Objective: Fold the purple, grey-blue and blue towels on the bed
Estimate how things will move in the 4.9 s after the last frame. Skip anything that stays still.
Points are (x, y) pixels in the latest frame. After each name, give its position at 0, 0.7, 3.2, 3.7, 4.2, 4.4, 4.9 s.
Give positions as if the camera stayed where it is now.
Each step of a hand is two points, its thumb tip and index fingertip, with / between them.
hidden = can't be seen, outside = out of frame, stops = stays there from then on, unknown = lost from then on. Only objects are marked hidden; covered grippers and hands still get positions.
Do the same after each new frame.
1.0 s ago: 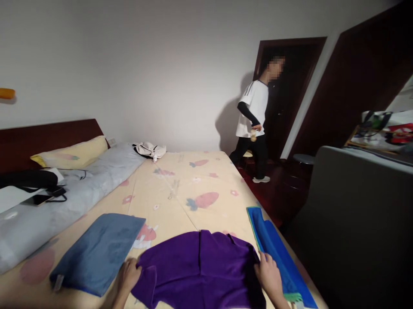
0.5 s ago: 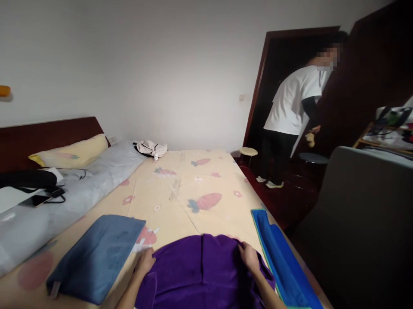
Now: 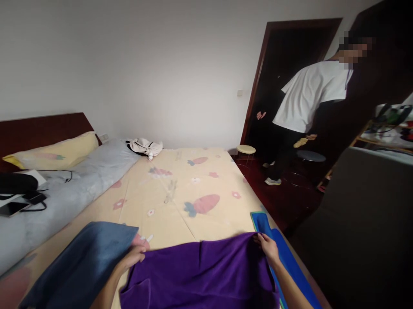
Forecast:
purple towel: (201, 276) (202, 261) (194, 268) (195, 268) (195, 269) (195, 269) (197, 266)
right hand: (258, 233)/(255, 234) (253, 223)/(251, 223) unknown

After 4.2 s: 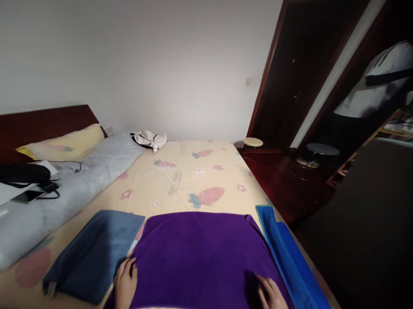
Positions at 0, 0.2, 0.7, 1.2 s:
left hand: (132, 265)/(136, 259) (150, 231)/(152, 228) (151, 220)/(153, 218) (161, 220)/(157, 211)

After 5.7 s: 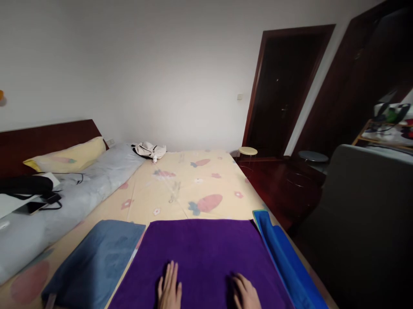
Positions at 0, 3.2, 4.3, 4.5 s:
purple towel: (201, 262) (206, 255) (199, 218) (203, 216)
left hand: (174, 284)/(177, 266) (181, 194)/(181, 201) (148, 188)/(146, 186) (151, 192)/(150, 185)
right hand: (235, 290)/(231, 278) (244, 256)/(237, 252) (249, 183)/(250, 180) (252, 181)/(253, 178)

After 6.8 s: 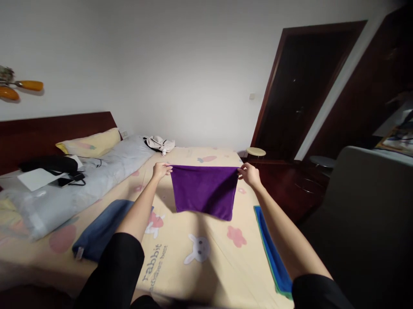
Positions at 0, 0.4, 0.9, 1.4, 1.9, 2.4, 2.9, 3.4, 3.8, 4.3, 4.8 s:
purple towel: (205, 191) (203, 197) (206, 239) (205, 247) stops
left hand: (171, 160)/(172, 161) (172, 203)/(172, 202) (162, 268)/(168, 268) (174, 276)/(182, 264) (186, 271)/(186, 253) (199, 268)/(202, 251) (168, 275)/(172, 258) (198, 254)/(201, 240) (176, 248)/(179, 235) (189, 220)/(190, 212) (192, 223)/(192, 213)
right hand: (235, 166)/(240, 170) (239, 203)/(242, 205) (248, 281)/(246, 284) (240, 280)/(239, 271) (226, 284)/(228, 264) (208, 270)/(209, 252) (240, 293)/(242, 270) (206, 257)/(205, 243) (223, 255)/(226, 240) (212, 226)/(213, 217) (216, 230)/(218, 219)

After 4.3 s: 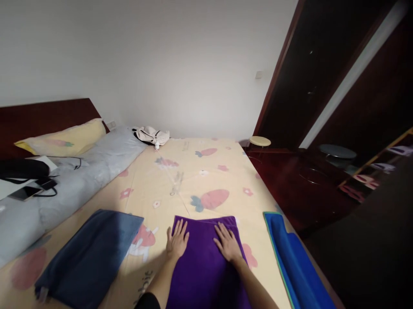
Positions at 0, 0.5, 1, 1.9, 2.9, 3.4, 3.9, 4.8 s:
purple towel: (205, 262) (205, 262) (205, 262) (208, 268) (207, 257) (208, 260) (207, 263) (208, 278)
left hand: (187, 233)/(187, 222) (190, 239)/(190, 225) outside/(188, 296) outside (162, 282)/(164, 285) (165, 287)/(170, 282) (184, 308)/(189, 285) outside
right hand: (215, 240)/(214, 227) (220, 247)/(222, 232) outside/(238, 304) outside (257, 296)/(254, 298) (250, 304)/(244, 293) outside/(229, 290) outside

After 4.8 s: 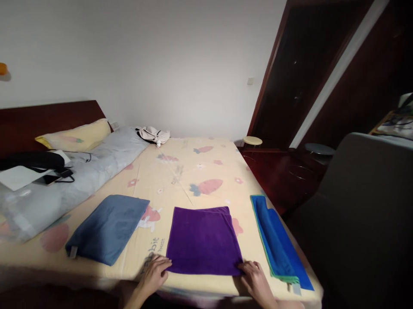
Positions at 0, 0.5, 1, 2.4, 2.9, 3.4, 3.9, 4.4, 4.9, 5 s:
left hand: (163, 270)/(173, 264) (166, 249)/(169, 242) (188, 264)/(193, 248) (179, 254)/(182, 240) (177, 266)/(183, 251) (168, 255)/(179, 248) (169, 245)/(172, 234) (183, 261)/(189, 244) (169, 252)/(179, 241) (170, 249)/(177, 242)
right hand: (244, 275)/(236, 268) (241, 257)/(239, 250) (222, 269)/(217, 255) (228, 259)/(225, 245) (230, 269)/(225, 252) (238, 258)/(230, 248) (234, 247)/(234, 238) (222, 264)/(215, 249) (232, 251)/(225, 241) (231, 246)/(226, 241)

